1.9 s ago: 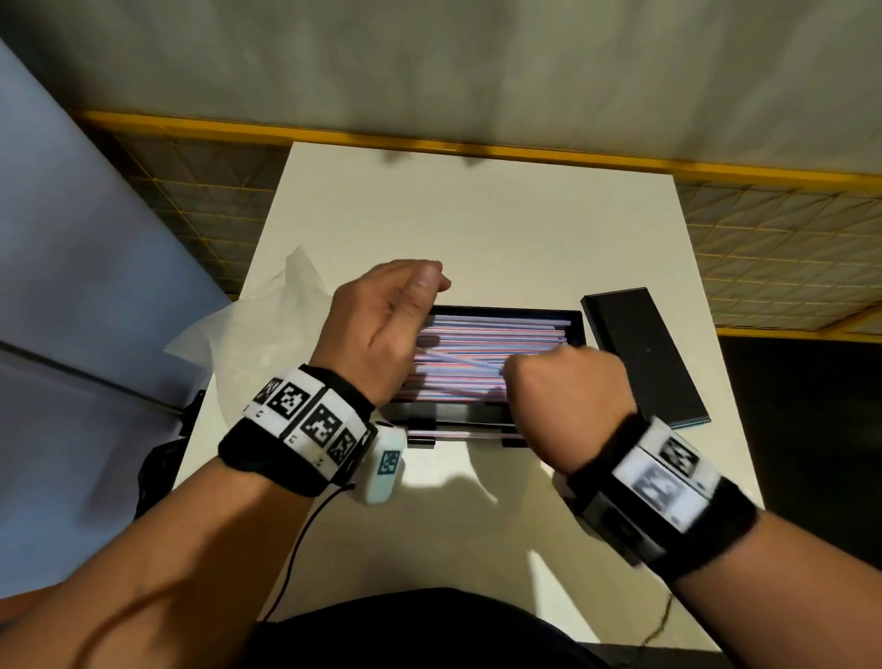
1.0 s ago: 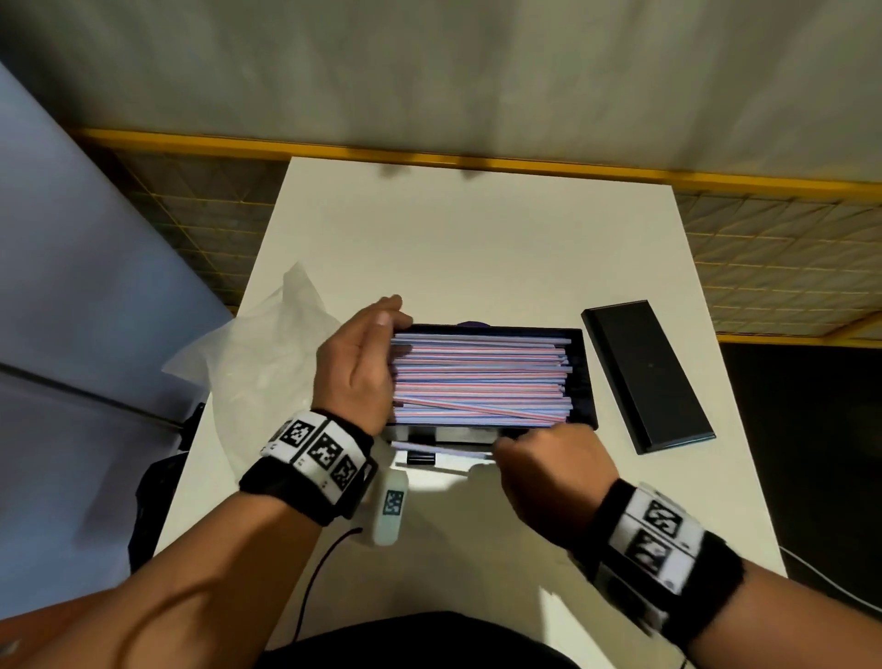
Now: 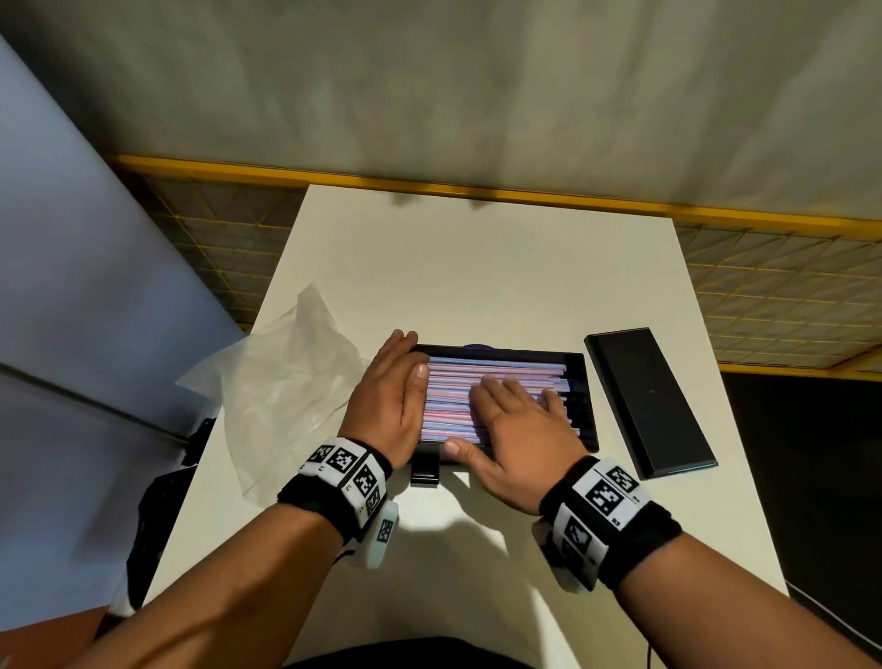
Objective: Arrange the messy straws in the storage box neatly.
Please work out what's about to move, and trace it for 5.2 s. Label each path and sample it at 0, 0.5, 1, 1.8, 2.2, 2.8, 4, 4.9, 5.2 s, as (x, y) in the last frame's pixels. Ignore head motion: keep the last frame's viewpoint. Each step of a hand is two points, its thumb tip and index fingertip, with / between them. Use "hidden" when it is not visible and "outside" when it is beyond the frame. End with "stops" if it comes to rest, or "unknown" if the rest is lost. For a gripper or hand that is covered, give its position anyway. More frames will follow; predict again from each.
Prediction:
black storage box: (493, 406) (493, 406) (483, 401) (501, 361) (495, 389) stops
bundle of striped straws: (489, 397) (481, 395) (478, 396) (495, 359) (490, 384) stops
few loose striped straws: hidden hidden hidden (495, 450) (495, 450) (463, 452) hidden hidden hidden
left hand: (418, 365)/(429, 363) (432, 407)/(419, 336) (411, 384)/(398, 339) (394, 309)/(432, 336) (426, 345)/(413, 354) (406, 332)/(404, 312) (386, 317)/(391, 312) (457, 392)/(462, 404) (468, 331)/(473, 358)
right hand: (447, 443)/(472, 403) (476, 445)/(504, 392) (540, 397)/(561, 367) (610, 337)/(622, 376) (589, 376)/(592, 404) (495, 469)/(488, 466) (477, 397)/(490, 401) (524, 402)/(519, 419) (527, 383)/(518, 397)

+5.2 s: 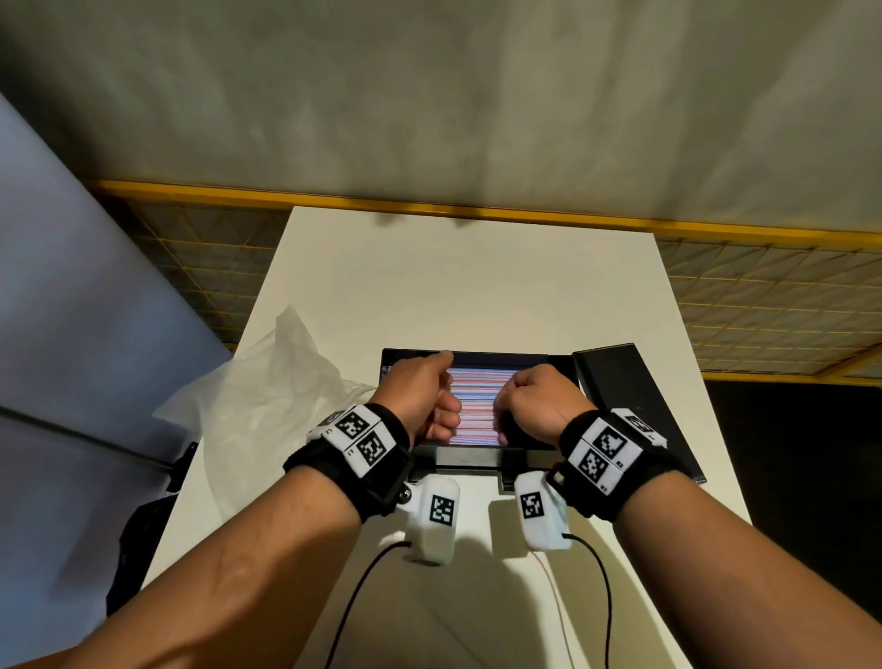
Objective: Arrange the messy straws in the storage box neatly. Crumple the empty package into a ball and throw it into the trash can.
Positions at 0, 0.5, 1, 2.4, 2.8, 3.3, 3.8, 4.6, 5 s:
left hand: (450, 356)/(455, 383) (455, 343)/(462, 385) (308, 303)/(352, 337) (455, 343)/(460, 389) (447, 341)/(456, 379) (448, 343)/(452, 383) (464, 358)/(461, 409) (453, 342)/(453, 385) (316, 418)/(286, 373)
right hand: (511, 406)/(502, 421) (500, 385)/(493, 395) (490, 385)/(488, 391) (488, 382)/(481, 392) (489, 377)/(479, 381) (490, 383)/(486, 393) (494, 396)/(494, 406) (497, 373)/(481, 377) (533, 345)/(524, 348)

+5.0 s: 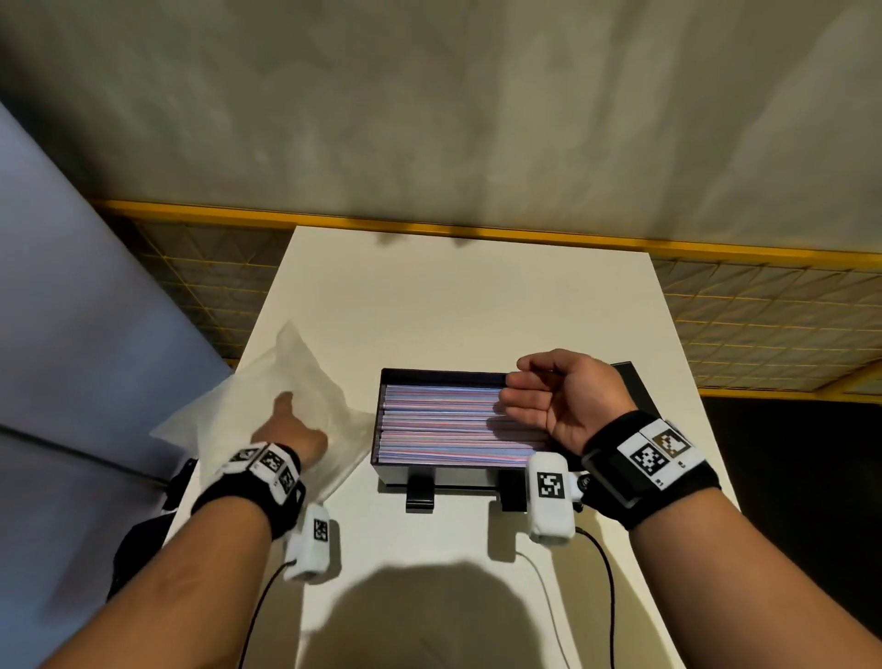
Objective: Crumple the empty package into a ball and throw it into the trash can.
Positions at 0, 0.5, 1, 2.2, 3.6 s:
clear plastic package: (265, 417) (299, 401) (489, 313) (602, 422) hidden
left hand: (315, 437)/(286, 392) (308, 429)/(312, 434) (476, 322)/(484, 344) (528, 373)/(499, 325) (356, 351)/(364, 400)
right hand: (530, 366)/(521, 368) (554, 352)/(550, 351) (484, 366)/(475, 293) (528, 366)/(537, 305) (473, 495)/(474, 492)

